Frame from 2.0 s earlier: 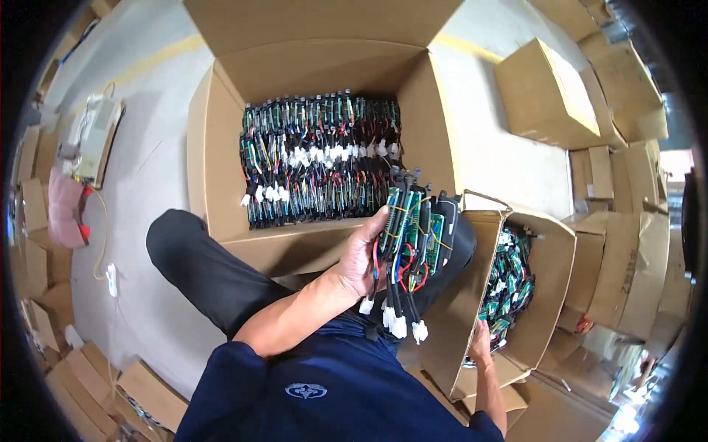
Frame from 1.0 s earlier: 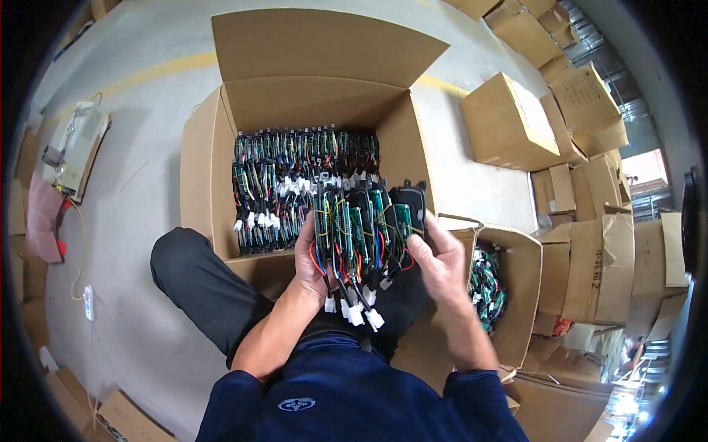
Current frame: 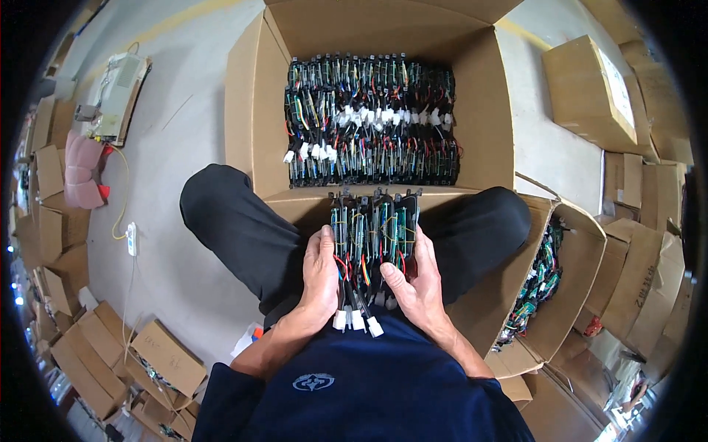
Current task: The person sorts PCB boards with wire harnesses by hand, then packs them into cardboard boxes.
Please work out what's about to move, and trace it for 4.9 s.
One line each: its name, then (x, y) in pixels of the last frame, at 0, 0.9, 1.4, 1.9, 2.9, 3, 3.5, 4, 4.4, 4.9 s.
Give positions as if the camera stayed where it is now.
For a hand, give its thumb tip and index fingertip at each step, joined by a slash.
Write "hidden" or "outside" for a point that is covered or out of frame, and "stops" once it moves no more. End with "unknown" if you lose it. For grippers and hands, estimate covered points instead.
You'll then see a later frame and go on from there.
bunch of green circuit boards with wires: (372, 241) (372, 120) (362, 127) (353, 129) (348, 120) (344, 116) hidden hidden hidden hidden
left hand: (322, 228)/(346, 231) (340, 115)/(350, 122) (343, 120)/(336, 126) (335, 119)/(327, 123) (336, 139)/(351, 111) (337, 138)/(349, 113) (398, 167)/(393, 156) stops
right hand: (381, 266)/(410, 222) (378, 109)/(385, 101) (368, 126)/(385, 111) (362, 124)/(368, 120) (353, 111)/(377, 109) (354, 106)/(365, 101) (547, 255)/(558, 249) (476, 331)/(489, 316) (468, 306)/(488, 292) (464, 297)/(476, 287)

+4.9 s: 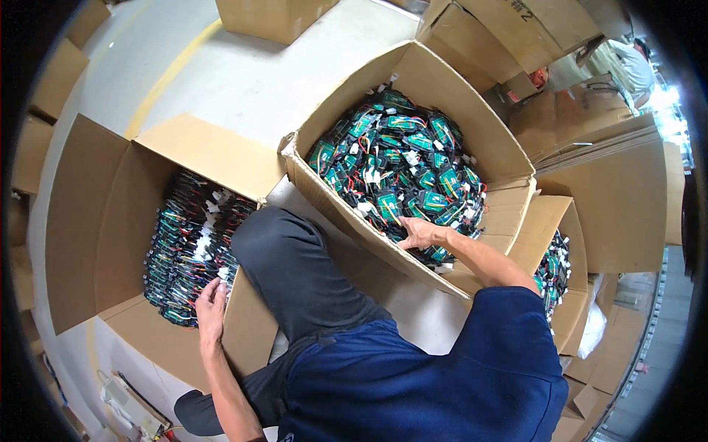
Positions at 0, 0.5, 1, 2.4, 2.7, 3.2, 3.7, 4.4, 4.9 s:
bunch of green circuit boards with wires: hidden (418, 237) (464, 154) (205, 309) (208, 327) (224, 310) (216, 299) (212, 310) (136, 346)
left hand: (223, 285)/(220, 279) (223, 286)/(219, 279) (222, 281)/(219, 273) (200, 317)/(199, 281) (202, 352)/(196, 272) (204, 323)/(206, 282) (185, 308)/(198, 263) (193, 328)/(213, 287) (126, 362)/(122, 318)
right hand: (397, 249)/(400, 224) (398, 239)/(404, 221) (473, 140)/(459, 130) (221, 336)/(198, 275) (226, 359)/(191, 298) (371, 133)/(388, 134) (407, 121)/(414, 106) (406, 133)/(416, 113) (152, 288)/(111, 260)

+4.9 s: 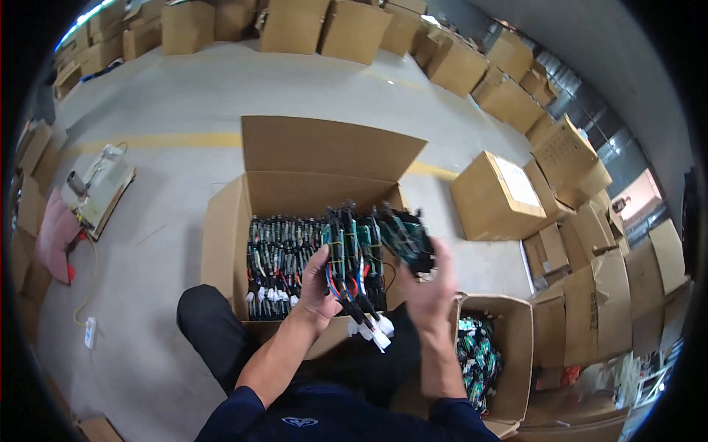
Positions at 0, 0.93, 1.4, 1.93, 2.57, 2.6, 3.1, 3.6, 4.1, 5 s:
bunch of green circuit boards with wires: (350, 256) (327, 321) (353, 239) (338, 266) (330, 269) (331, 269) hidden hidden hidden hidden
bunch of green circuit boards with wires: hidden hidden hidden hidden hidden hidden hidden hidden (465, 415) (524, 377)
left hand: (325, 243)/(365, 240) (302, 315)/(293, 303) (323, 220)/(327, 230) (331, 265)/(322, 266) (322, 276)/(316, 270) (323, 275)/(317, 269) (306, 275)/(314, 265) (347, 302)/(342, 307) (343, 298)/(338, 305) (379, 305)/(380, 302)
right hand: (409, 267)/(438, 240) (341, 341)/(344, 321) (361, 248)/(367, 234) (345, 274)/(346, 260) (344, 273)/(345, 260) (345, 273)/(346, 262) (334, 231)/(346, 224) (483, 381)/(488, 381) (474, 405)/(465, 414) (536, 370)/(535, 368)

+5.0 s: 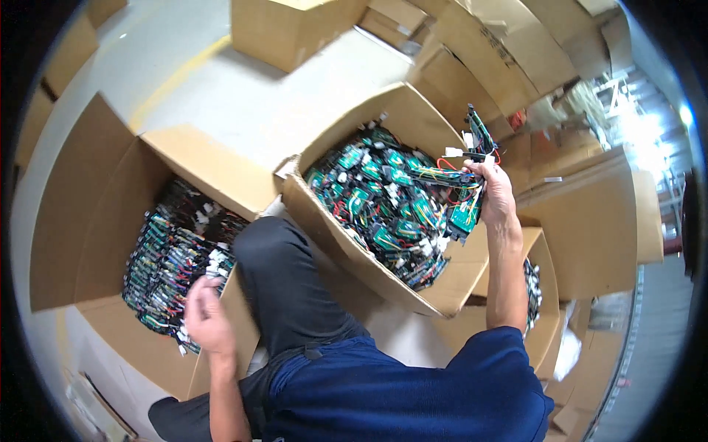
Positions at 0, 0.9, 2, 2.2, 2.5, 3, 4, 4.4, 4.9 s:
bunch of green circuit boards with wires: (462, 182) (207, 300) (183, 347) (192, 318) (203, 344) (214, 327) (217, 334) (199, 321) (185, 325)
left hand: (212, 291)/(215, 279) (169, 332)/(183, 287) (170, 351)/(168, 316) (202, 338)/(168, 304) (175, 386)/(166, 314) (177, 325)/(198, 286) (179, 340)/(202, 301) (163, 330)/(196, 280) (163, 346)/(165, 316)
right hand: (471, 165)/(469, 162) (249, 309)/(236, 269) (214, 314)/(188, 285) (213, 336)/(209, 282) (217, 375)/(204, 305) (399, 254)/(402, 237) (407, 224)/(424, 209) (452, 178)/(459, 168) (208, 318)/(186, 279)

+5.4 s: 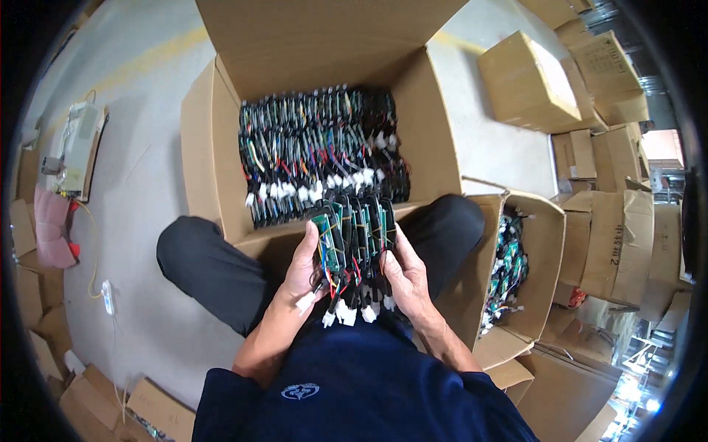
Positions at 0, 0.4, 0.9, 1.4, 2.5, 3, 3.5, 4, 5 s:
bunch of green circuit boards with wires: (352, 243) (342, 259) (356, 202) (393, 146) (385, 155) hidden hidden hidden hidden
bunch of green circuit boards with wires: hidden hidden hidden hidden hidden hidden hidden (481, 316) (587, 283)
left hand: (305, 223)/(349, 220) (298, 239)/(304, 248) (322, 218)/(322, 207) (380, 143)/(378, 150) (376, 168)/(383, 150) (371, 185)/(364, 181) (379, 197)/(372, 208) (383, 200)/(374, 201) (492, 247)/(496, 245)
right hand: (381, 253)/(388, 221) (364, 268)/(381, 236) (377, 230)/(393, 197) (403, 140)/(412, 131) (389, 148)/(394, 134) (393, 107)/(396, 103) (504, 319)/(503, 329) (470, 316)/(477, 324) (612, 301)/(618, 304)

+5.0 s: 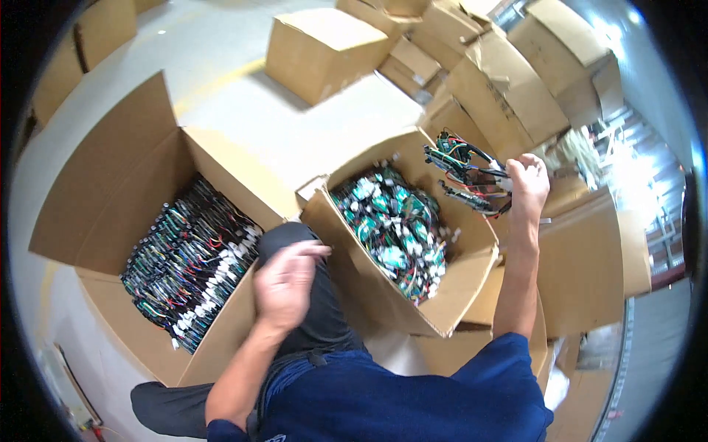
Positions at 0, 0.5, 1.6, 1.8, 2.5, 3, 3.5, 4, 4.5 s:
bunch of green circuit boards with wires: (467, 171) (204, 246) (175, 342) (226, 328) (214, 334) (216, 334) (211, 293) (232, 336) (223, 345)
left hand: (307, 256)/(317, 246) (188, 246)/(205, 218) (178, 339)/(162, 285) (193, 251)/(209, 221) (196, 316)/(204, 287) (184, 330)/(204, 298) (168, 295)/(194, 256) (197, 336)/(214, 315) (193, 356)/(205, 359)
right hand: (510, 161)/(522, 155) (312, 286)/(296, 224) (209, 387)/(191, 287) (235, 368)/(234, 279) (378, 227)/(381, 220) (344, 206)/(358, 191) (244, 265)/(241, 201) (241, 337)/(229, 291) (229, 345)/(221, 310)

